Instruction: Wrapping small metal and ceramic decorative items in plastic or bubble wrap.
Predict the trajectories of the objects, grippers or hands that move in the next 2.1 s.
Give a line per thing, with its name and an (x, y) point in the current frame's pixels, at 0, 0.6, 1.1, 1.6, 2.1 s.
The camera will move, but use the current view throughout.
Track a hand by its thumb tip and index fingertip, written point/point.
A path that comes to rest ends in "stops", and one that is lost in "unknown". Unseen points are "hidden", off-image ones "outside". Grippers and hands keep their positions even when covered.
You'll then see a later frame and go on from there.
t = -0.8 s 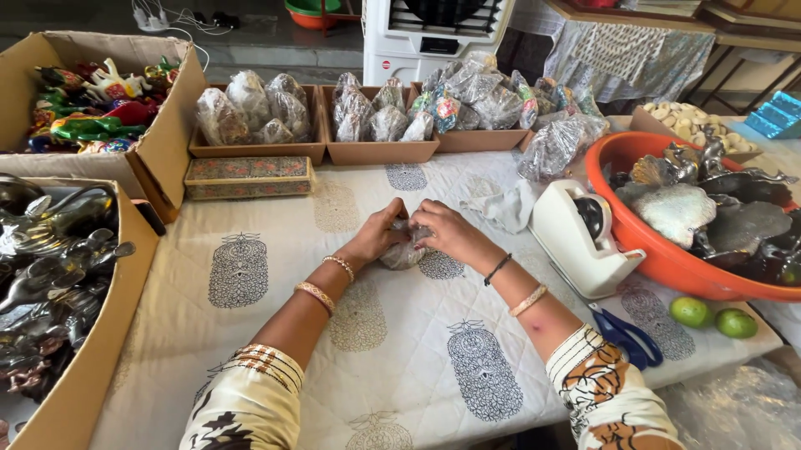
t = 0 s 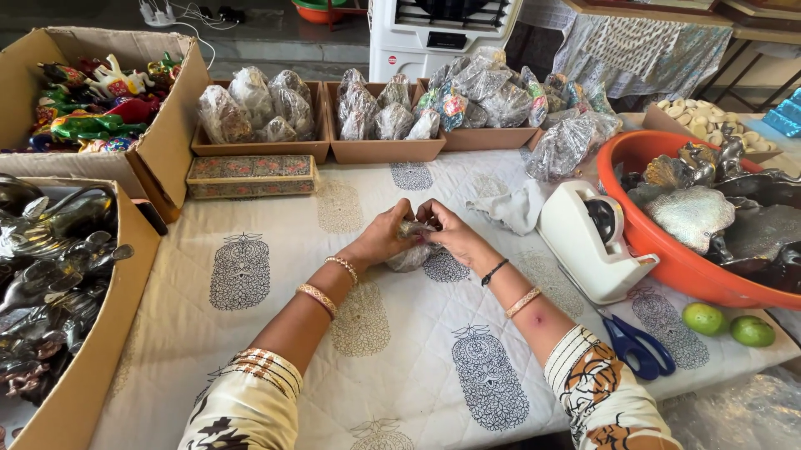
right hand: (422, 240)/(418, 221) (511, 201)/(512, 194) (642, 244)/(646, 242) (630, 250)/(638, 251) (633, 250)/(640, 248)

